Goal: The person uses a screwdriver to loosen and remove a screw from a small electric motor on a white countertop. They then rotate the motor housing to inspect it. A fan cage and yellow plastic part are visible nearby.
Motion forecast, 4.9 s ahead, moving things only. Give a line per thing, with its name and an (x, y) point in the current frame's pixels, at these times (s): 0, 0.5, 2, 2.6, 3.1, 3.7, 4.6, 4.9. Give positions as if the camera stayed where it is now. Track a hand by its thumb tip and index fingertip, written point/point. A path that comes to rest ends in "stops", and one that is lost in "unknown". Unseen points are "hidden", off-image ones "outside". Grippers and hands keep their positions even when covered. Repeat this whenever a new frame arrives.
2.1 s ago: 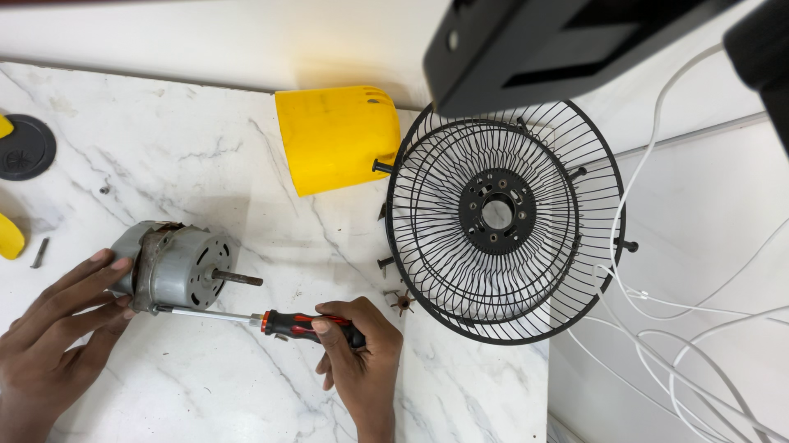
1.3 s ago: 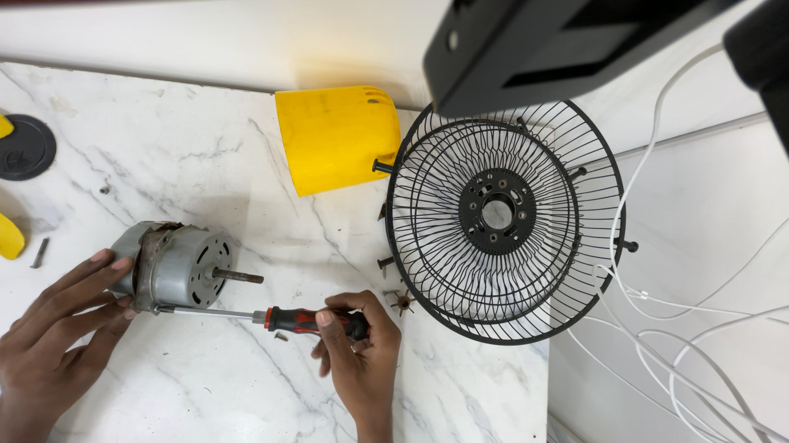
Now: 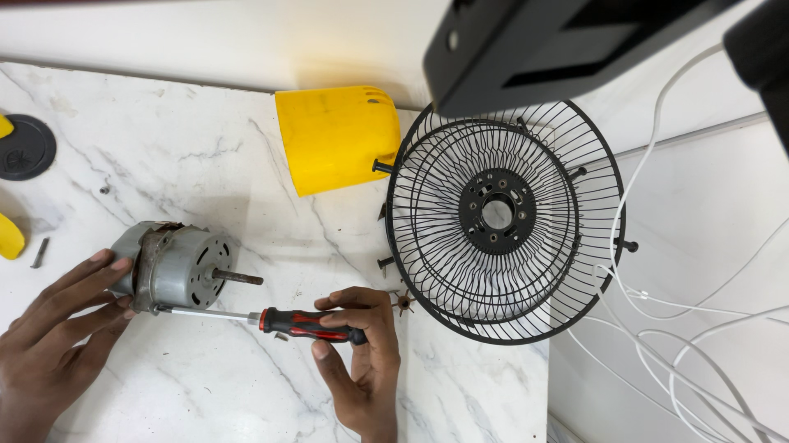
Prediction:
right hand: (315, 340)/(328, 323) (316, 339)/(329, 316) (307, 336)/(330, 310) (319, 349)/(339, 326) (313, 344)/(332, 323) (315, 321)/(341, 302) (322, 318)/(338, 301) (317, 330)/(340, 309)

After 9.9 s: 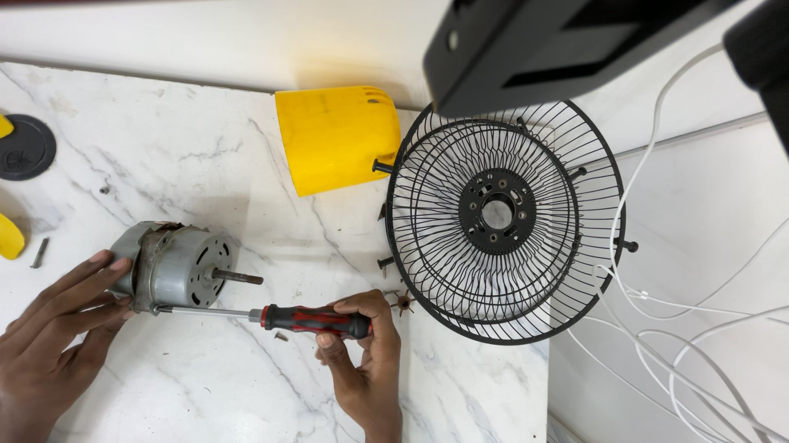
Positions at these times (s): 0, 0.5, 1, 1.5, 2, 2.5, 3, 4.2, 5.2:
right hand: (320, 328)/(338, 310) (319, 318)/(337, 307) (323, 316)/(343, 306) (318, 322)/(340, 305) (315, 319)/(338, 304) (318, 320)/(333, 314) (315, 330)/(327, 326) (327, 341)/(342, 320) (313, 326)/(335, 312)

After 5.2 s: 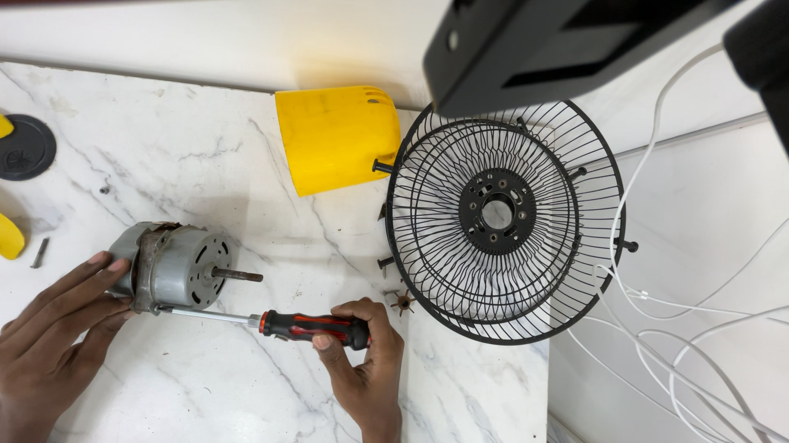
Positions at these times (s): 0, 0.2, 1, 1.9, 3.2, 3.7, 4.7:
right hand: (313, 325)/(334, 312) (317, 338)/(335, 319) (316, 335)/(340, 314) (308, 344)/(325, 318) (320, 322)/(335, 306) (323, 333)/(338, 308) (318, 329)/(332, 307)

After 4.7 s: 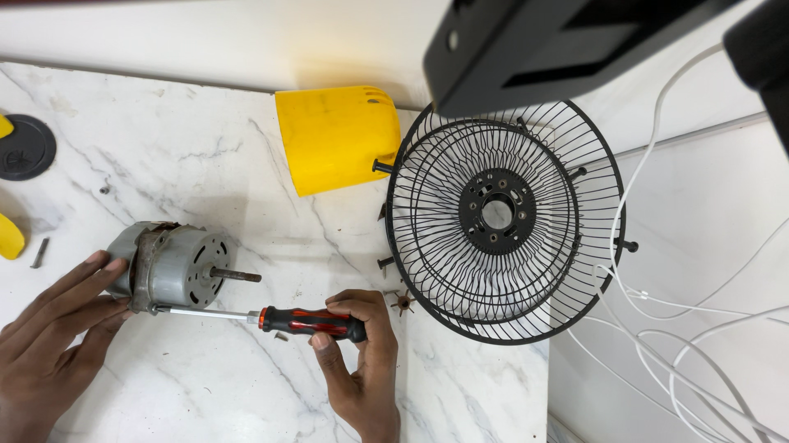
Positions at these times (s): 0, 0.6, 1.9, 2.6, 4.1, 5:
red and black screwdriver: (277, 320) (279, 320) (278, 321) (273, 330) (275, 328) (272, 339)
left hand: (126, 310)/(119, 299) (129, 311)/(117, 308) (128, 310)/(119, 304) (129, 309)/(120, 303) (136, 312)/(130, 313) (132, 312)/(125, 300)
right hand: (318, 329)/(332, 307) (314, 336)/(333, 312) (314, 323)/(340, 304) (307, 350)/(327, 333) (308, 348)/(330, 324) (285, 370)/(301, 344)

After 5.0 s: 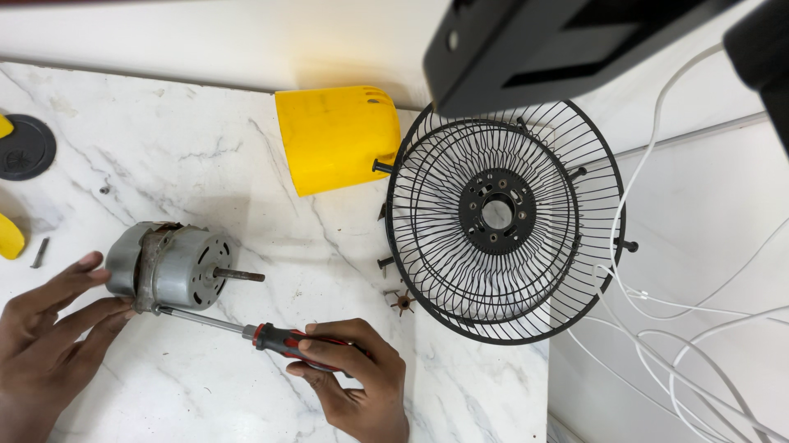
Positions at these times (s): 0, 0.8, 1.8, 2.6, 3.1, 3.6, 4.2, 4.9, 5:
red and black screwdriver: (272, 338) (265, 339) (261, 355) (220, 373) (194, 393) (181, 401) (178, 403) (187, 397) (191, 396)
left hand: (133, 312)/(125, 300) (131, 297)/(112, 304) (125, 291)/(112, 303) (167, 320)/(133, 268) (168, 310)/(100, 267) (167, 309)/(105, 276) (166, 310)/(106, 279) stops
right hand: (286, 369)/(302, 343) (285, 346)/(275, 328) (267, 369)/(283, 337) (215, 383)/(223, 366) (172, 404)/(189, 382) (162, 411)/(186, 390) (163, 411)/(190, 394) (177, 396)/(188, 390) (180, 398)/(198, 393)

